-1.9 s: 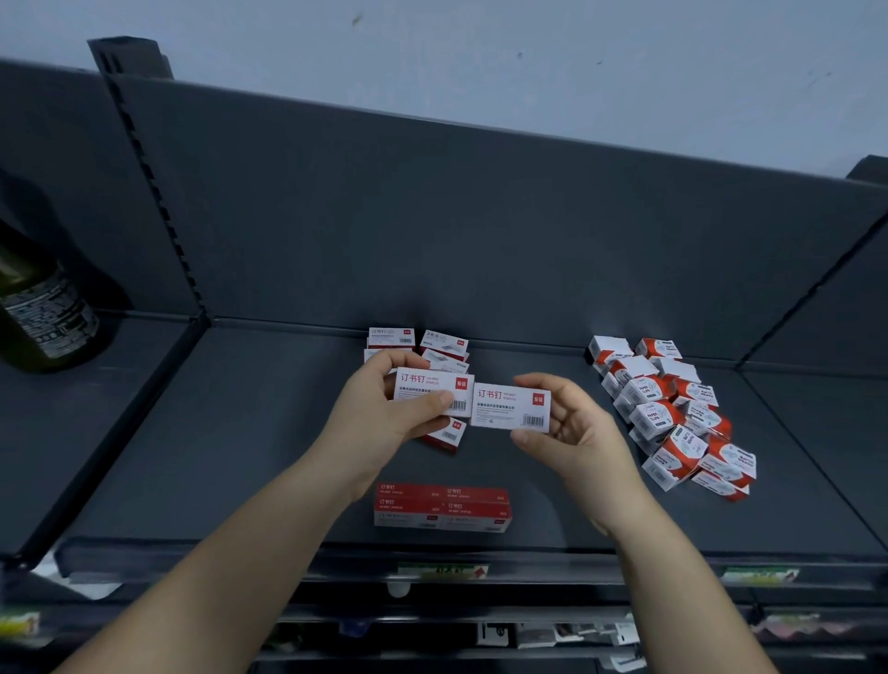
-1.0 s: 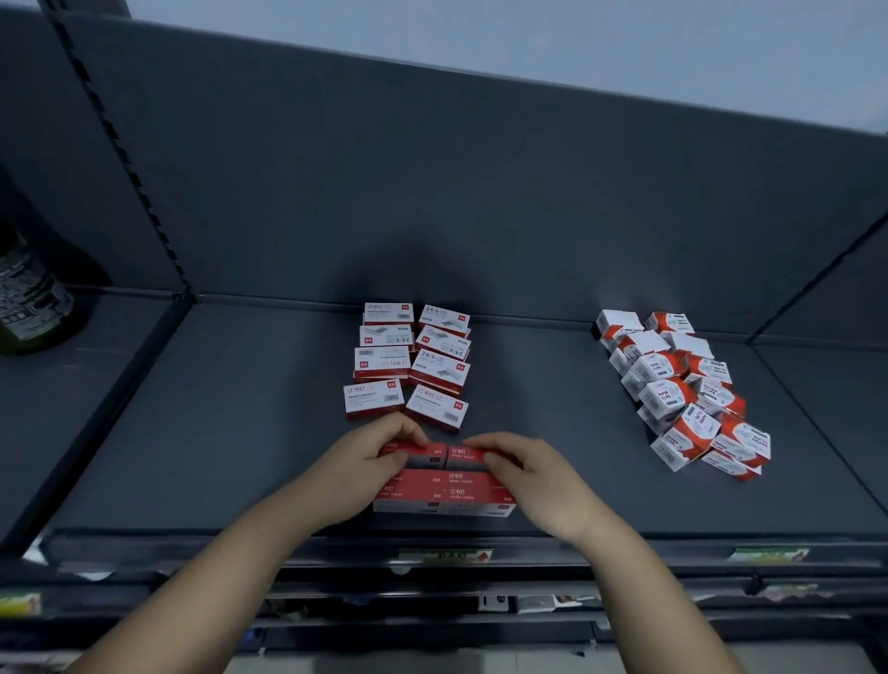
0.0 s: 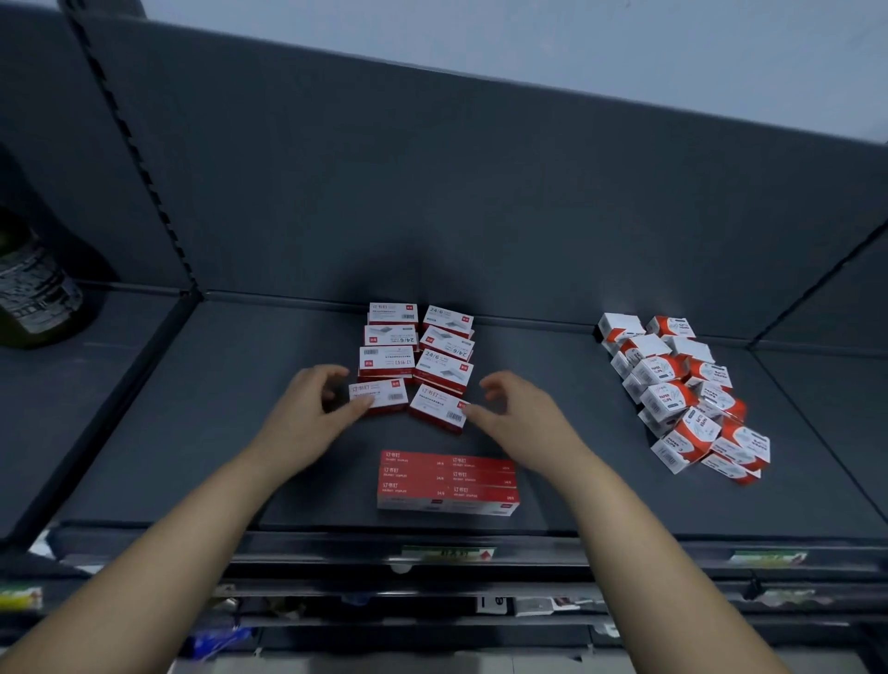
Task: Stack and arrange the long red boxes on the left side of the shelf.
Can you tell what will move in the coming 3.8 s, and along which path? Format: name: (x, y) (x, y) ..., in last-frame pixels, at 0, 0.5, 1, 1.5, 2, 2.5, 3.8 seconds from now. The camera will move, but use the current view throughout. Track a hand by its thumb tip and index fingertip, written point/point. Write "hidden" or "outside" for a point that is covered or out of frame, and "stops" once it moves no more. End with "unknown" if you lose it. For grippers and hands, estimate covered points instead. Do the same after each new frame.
red and white staple box: (379, 395) (378, 400) (441, 360) (451, 356) (414, 426) (421, 443) (420, 445)
red and white staple box: (438, 407) (456, 407) (518, 372) (532, 369) (478, 432) (475, 442) (475, 449)
left hand: (367, 401)/(352, 374) (373, 422)/(362, 391) (429, 379)/(418, 337) (441, 377)/(434, 333) (413, 423)/(422, 407) (442, 506)/(443, 436) (374, 376)/(369, 337)
right hand: (463, 408)/(477, 384) (460, 419)/(479, 399) (531, 384)/(535, 356) (542, 379)/(544, 346) (477, 430)/(478, 421) (456, 498)/(459, 435) (444, 383)/(460, 349)

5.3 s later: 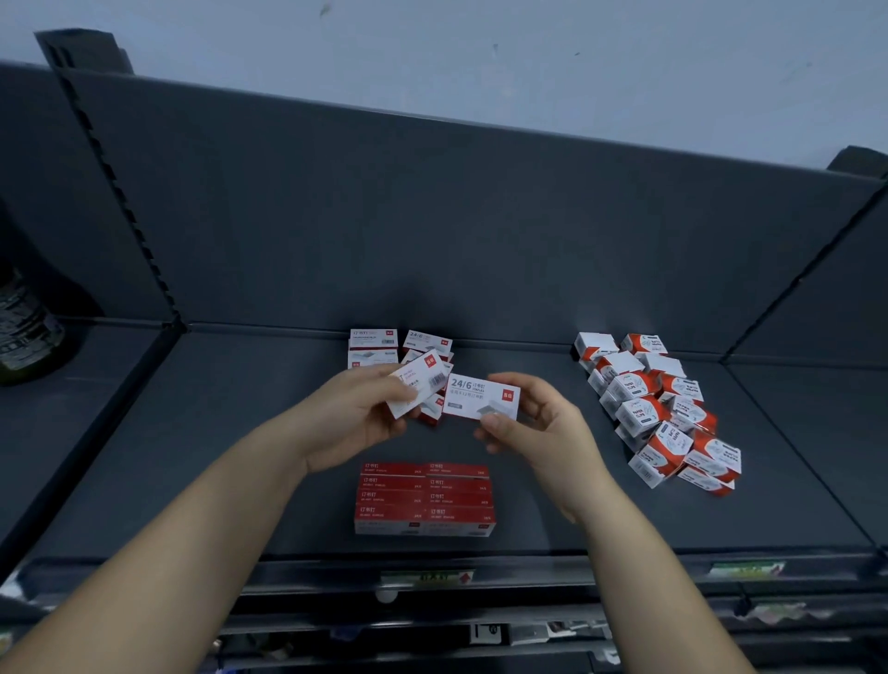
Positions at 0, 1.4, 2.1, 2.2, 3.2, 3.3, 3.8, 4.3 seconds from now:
red and white staple box: (416, 384) (398, 407) (400, 452) stops
red and white staple box: (481, 397) (465, 419) (454, 452) stops
red and white staple box: (364, 395) (364, 395) (364, 395) (364, 395) (369, 400) (370, 388) (399, 366) (413, 377)
red and white staple box: (419, 404) (419, 404) (419, 404) (419, 404) (431, 400) (436, 396) (472, 372) (490, 383)
left hand: (416, 389)/(434, 380) (385, 411)/(398, 389) (393, 447)/(409, 445) (398, 456)/(408, 447) (361, 418)/(356, 389) (360, 409)/(356, 379) (387, 389)/(382, 342) (403, 398)/(406, 359)
right hand: (484, 419)/(490, 382) (458, 421)/(459, 396) (449, 460)/(444, 445) (448, 462)/(443, 447) (435, 409)/(448, 395) (444, 407)/(453, 388) (487, 392)/(491, 359) (500, 397)/(500, 361)

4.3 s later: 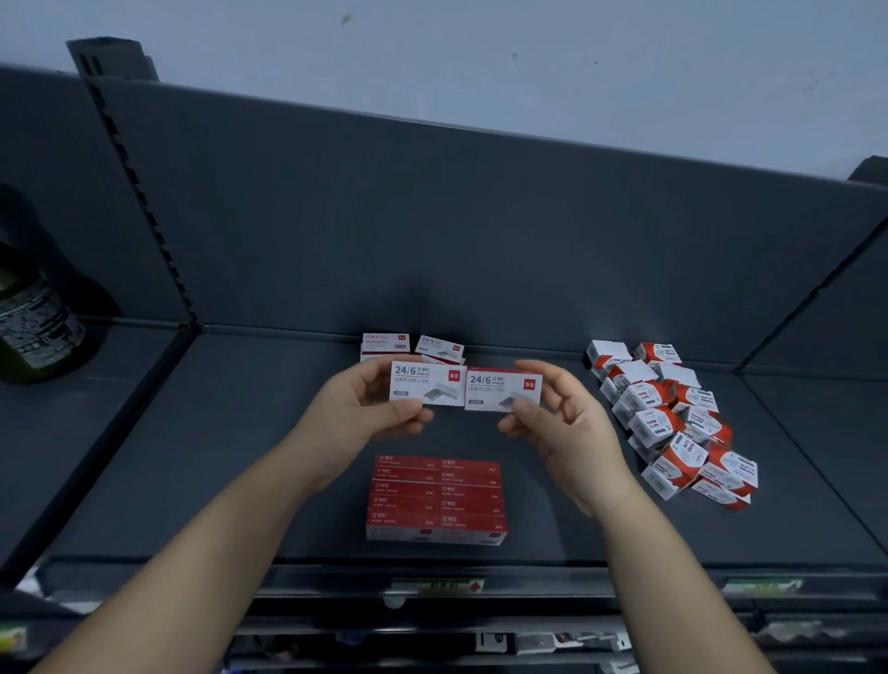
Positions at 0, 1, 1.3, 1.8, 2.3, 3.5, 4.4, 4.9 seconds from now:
red and white staple box: (427, 384) (419, 399) (417, 397) (405, 436) (412, 452) stops
red and white staple box: (504, 391) (494, 405) (488, 408) (468, 443) (466, 453) stops
red and white staple box: (384, 363) (384, 363) (384, 363) (384, 363) (384, 363) (401, 369) (436, 396) (433, 400)
red and white staple box: (439, 370) (439, 370) (439, 370) (439, 370) (439, 370) (466, 372) (509, 411) (511, 402)
left hand: (417, 404)/(420, 365) (421, 415)/(418, 372) (419, 408)/(421, 373) (411, 436)/(416, 420) (403, 449)/(428, 448) (385, 390)/(389, 353) (435, 376)/(451, 383) (423, 382)/(444, 387)
right hand: (514, 405)/(515, 369) (499, 428)/(506, 388) (490, 418)/(491, 386) (466, 440)/(459, 432) (463, 453)/(454, 448) (481, 386)/(482, 365) (502, 389)/(499, 374) (503, 413)/(510, 377)

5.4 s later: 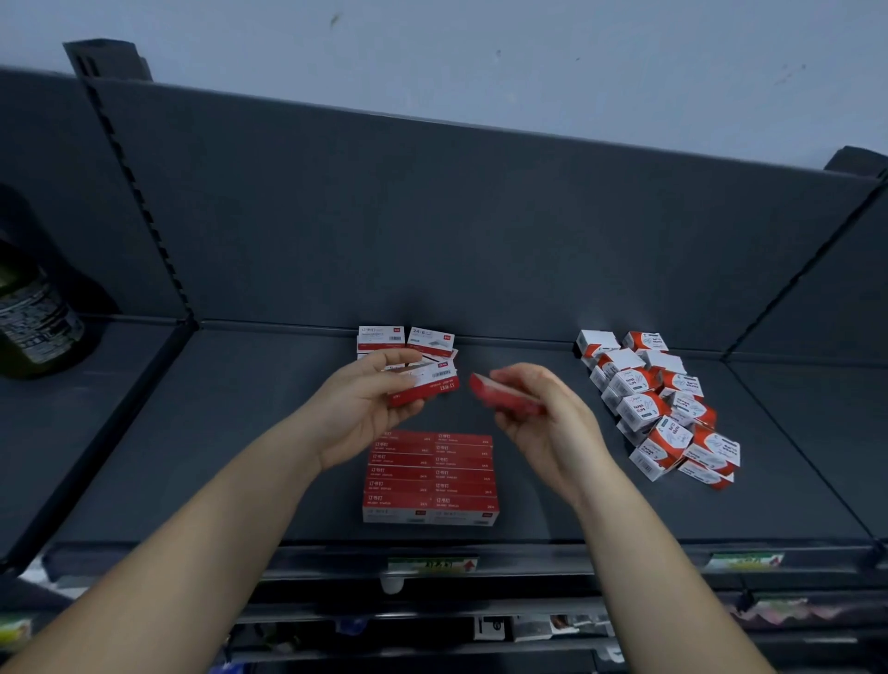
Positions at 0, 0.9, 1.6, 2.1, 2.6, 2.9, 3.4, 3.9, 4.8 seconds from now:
red and white staple box: (422, 382) (440, 369) (426, 374) (409, 405) (407, 424) stops
red and white staple box: (505, 396) (509, 373) (492, 378) (469, 406) (461, 425) stops
red and white staple box: (378, 359) (378, 359) (378, 359) (378, 359) (378, 359) (378, 359) (377, 358) (376, 374) (407, 339)
red and white staple box: (427, 367) (427, 367) (427, 367) (427, 367) (427, 367) (427, 367) (428, 367) (442, 385) (478, 348)
left hand: (417, 381)/(428, 361) (427, 378)/(427, 351) (415, 382)/(421, 353) (412, 402)/(418, 381) (407, 421)/(420, 417) (406, 428)/(418, 421) (368, 388)/(372, 358) (377, 398)/(370, 380) (415, 337)/(410, 335)
right hand: (513, 379)/(503, 372) (508, 368)/(510, 347) (491, 381)/(486, 351) (463, 398)/(457, 383) (462, 423)/(449, 414) (456, 425)/(446, 418) (444, 377)/(452, 359) (446, 402)/(451, 378) (480, 342)/(478, 349)

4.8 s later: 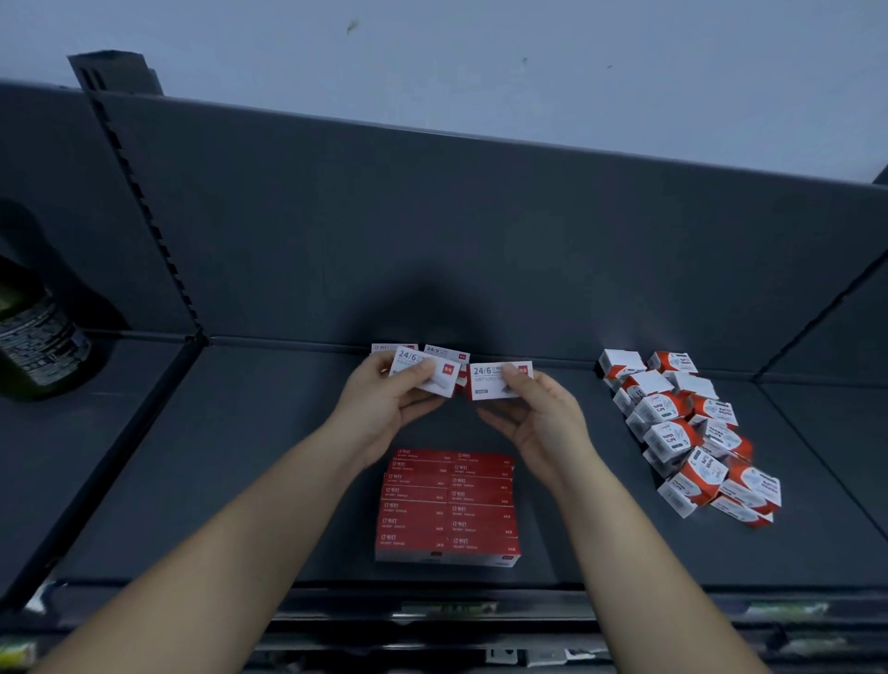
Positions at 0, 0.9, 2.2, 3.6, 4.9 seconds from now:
red and white staple box: (425, 371) (452, 391) (437, 407) (426, 444) (425, 443)
red and white staple box: (501, 379) (524, 401) (512, 415) (483, 446) (483, 446)
left hand: (432, 363)/(426, 359) (458, 378)/(463, 380) (446, 423)/(438, 381) (413, 439)/(438, 437) (393, 360)/(382, 340)
right hand: (501, 370)/(499, 376) (527, 389)/(524, 394) (494, 417)/(507, 393) (488, 442)/(474, 439) (456, 377)/(460, 350)

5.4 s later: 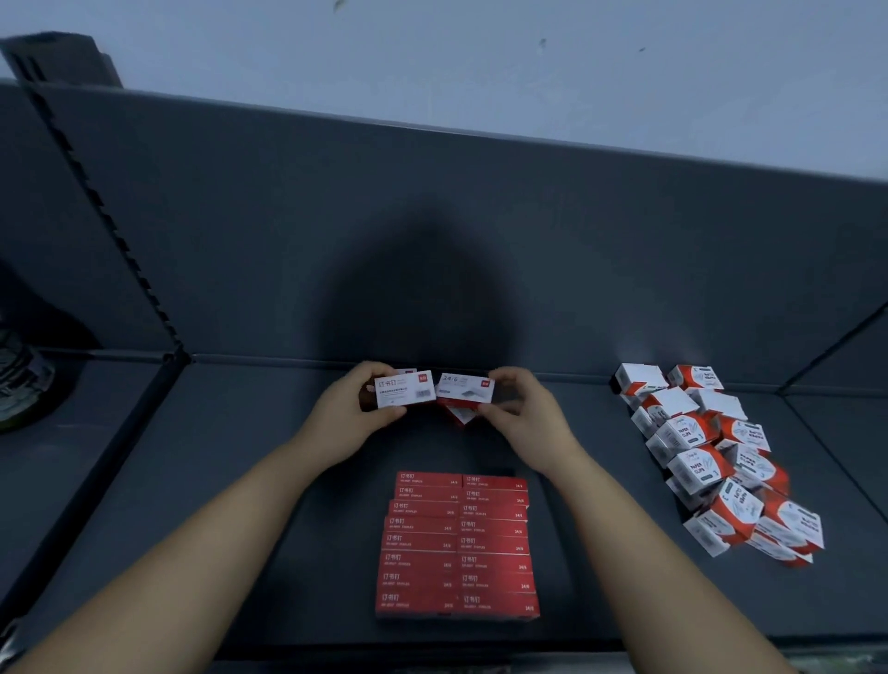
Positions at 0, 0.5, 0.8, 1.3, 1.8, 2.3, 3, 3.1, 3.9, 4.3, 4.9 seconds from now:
red and white staple box: (405, 388) (439, 393) (452, 409) (465, 436) (466, 441) (455, 437) (427, 451) (429, 457) (431, 464) stops
red and white staple box: (465, 388) (513, 399) (531, 420) (551, 440) (556, 457) (535, 447) (505, 451) (499, 463) (493, 467) stops
red and white staple box: (394, 393) (394, 393) (394, 393) (394, 393) (394, 393) (394, 393) (394, 393) (394, 393) (394, 393) (396, 385) (412, 362)
red and white staple box: (459, 410) (459, 410) (459, 410) (459, 410) (459, 410) (459, 410) (459, 410) (459, 410) (459, 410) (453, 402) (493, 380)
left hand: (400, 413)/(397, 382) (433, 419)/(435, 372) (445, 436)/(446, 385) (456, 464)/(458, 409) (458, 468)/(465, 417) (452, 437)/(460, 412) (425, 448)/(430, 439) (426, 455)/(433, 445) (405, 420)/(405, 408) (389, 399)/(378, 365) (396, 380)/(404, 342)
right hand: (480, 407)/(487, 378) (527, 420)/(532, 373) (541, 428)/(540, 378) (547, 449)/(561, 415) (544, 472)/(548, 415) (522, 448)/(530, 413) (498, 447)/(495, 440) (490, 460)/(488, 450) (496, 419)/(487, 418) (452, 415)/(467, 396) (502, 405)/(501, 374)

